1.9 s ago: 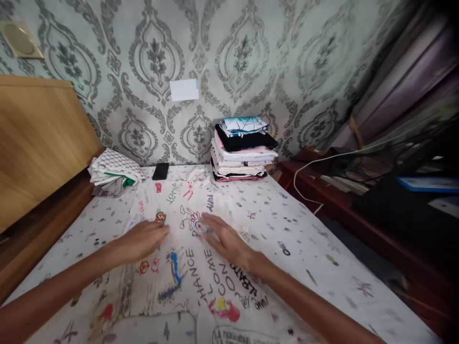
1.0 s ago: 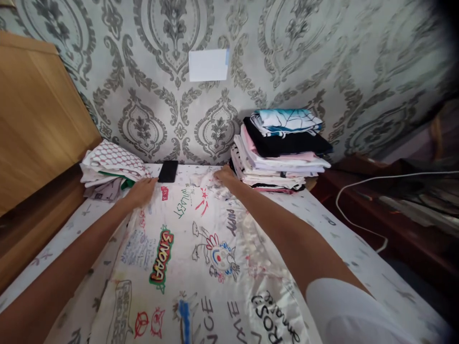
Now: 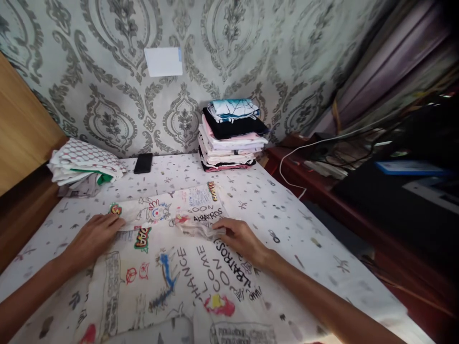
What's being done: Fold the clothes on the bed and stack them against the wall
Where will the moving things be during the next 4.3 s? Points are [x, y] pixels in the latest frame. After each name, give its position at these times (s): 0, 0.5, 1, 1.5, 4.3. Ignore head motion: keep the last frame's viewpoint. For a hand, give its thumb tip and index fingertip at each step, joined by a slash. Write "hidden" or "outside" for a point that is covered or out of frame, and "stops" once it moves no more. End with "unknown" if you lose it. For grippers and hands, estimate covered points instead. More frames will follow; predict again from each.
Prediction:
white doodle-print T-shirt: [179, 258] [175, 261] [181, 267] [182, 261] [167, 237]
left hand: [111, 232]/[123, 231] [98, 238]/[112, 235] [184, 245]/[184, 233] [166, 206]/[168, 202] [111, 251]/[112, 242]
right hand: [221, 236]/[212, 232] [220, 237]/[220, 243] [217, 217]/[216, 218] [198, 198]/[193, 195] [242, 240]/[240, 233]

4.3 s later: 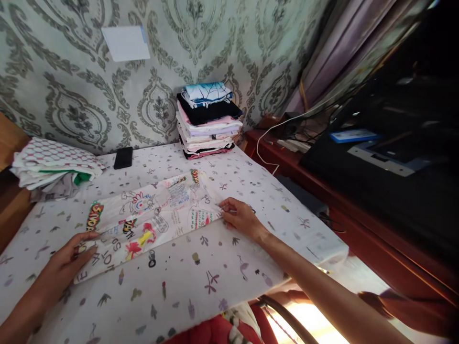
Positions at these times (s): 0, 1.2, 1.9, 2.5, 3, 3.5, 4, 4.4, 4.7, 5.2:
white doodle-print T-shirt: [152, 222] [163, 210] [161, 209] [157, 210] stops
left hand: [96, 242]/[98, 236] [179, 175]/[176, 175] [179, 178]/[178, 177] [175, 182]/[174, 177] [173, 183]/[171, 180] [128, 206]/[125, 209] [90, 231]/[90, 229] [96, 235]/[90, 239] [87, 241]/[85, 240] [87, 238]/[82, 233]
right hand: [221, 214]/[220, 208] [221, 207]/[220, 199] [226, 207]/[218, 197] [227, 212]/[219, 212] [224, 212]/[218, 211] [204, 203]/[198, 200] [171, 207]/[173, 192] [171, 207]/[173, 192] [172, 207]/[173, 193] [186, 193]/[186, 184]

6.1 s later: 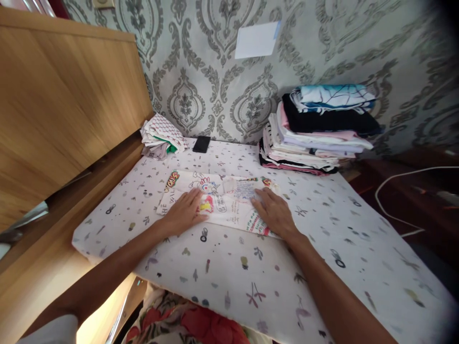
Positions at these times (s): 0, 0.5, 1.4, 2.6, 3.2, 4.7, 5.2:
white doodle-print T-shirt: [219, 201] [220, 200] [223, 199] [242, 202] [242, 201] [237, 203] [235, 202]
left hand: [205, 213]/[202, 194] [189, 212]/[179, 191] [178, 173]/[173, 169] [242, 175]/[235, 175] [221, 175]/[221, 174] [212, 173]/[211, 176] [211, 173]/[209, 175]
right hand: [254, 199]/[254, 191] [258, 195]/[258, 187] [153, 216]/[159, 209] [240, 220]/[245, 217] [240, 219]/[237, 210] [189, 224]/[196, 217] [192, 229]/[196, 224]

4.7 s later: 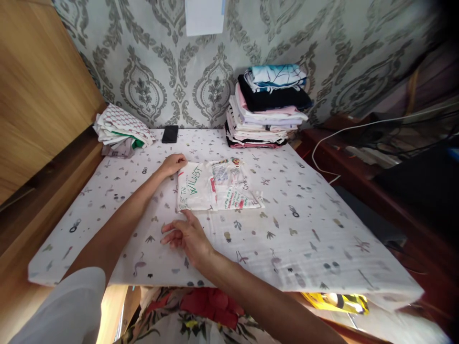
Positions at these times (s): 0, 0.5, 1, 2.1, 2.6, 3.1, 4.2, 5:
white doodle-print T-shirt: [214, 186] [212, 186] [210, 189] [214, 184] [214, 184] [216, 182] [238, 182] [243, 189]
left hand: [186, 163]/[185, 166] [184, 164]/[183, 165] [185, 162]/[181, 165] [181, 162]/[182, 161] [179, 206]/[184, 207] [193, 205]/[194, 198] [239, 155]/[234, 154] [252, 180]/[246, 169]
right hand: [171, 219]/[177, 209] [175, 222]/[178, 216] [208, 173]/[212, 170] [191, 209]/[191, 199] [208, 204]/[204, 209] [213, 191]/[209, 190] [252, 160]/[230, 159] unknown

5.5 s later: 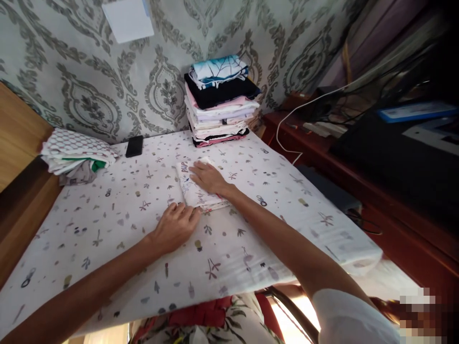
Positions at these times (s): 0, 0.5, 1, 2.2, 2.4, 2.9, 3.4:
left hand: [193, 217]/[197, 216] [183, 221]/[188, 224] [195, 212]/[203, 204] [198, 213]/[198, 212] [191, 176]/[193, 168] [175, 171]/[173, 167] [194, 181]/[191, 162]
right hand: [190, 176]/[187, 170] [192, 176]/[190, 169] [196, 186]/[191, 180] [212, 204]/[208, 206] [206, 196]/[199, 193] [212, 180]/[209, 170] [212, 171]/[215, 158]

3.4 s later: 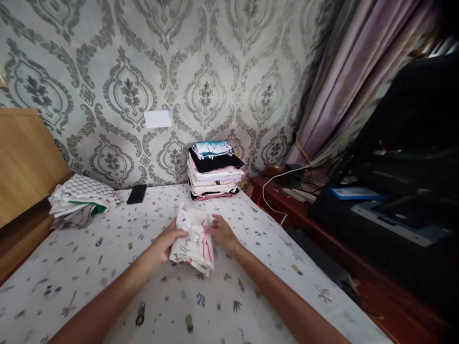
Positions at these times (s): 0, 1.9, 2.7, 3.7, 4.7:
white doodle-print T-shirt: [192, 239] [209, 150] [209, 150] [204, 152] [204, 152]
white shirt with red lattice pattern: [85, 190] [85, 190] [86, 181] [157, 260] [152, 263]
left hand: [189, 237]/[188, 216] [178, 190]/[181, 182] [58, 148]/[61, 154] [106, 266]/[122, 238] unknown
right hand: [206, 227]/[210, 214] [210, 150]/[210, 148] [213, 148]/[216, 147] [201, 239]/[203, 217] [221, 169]/[222, 171]

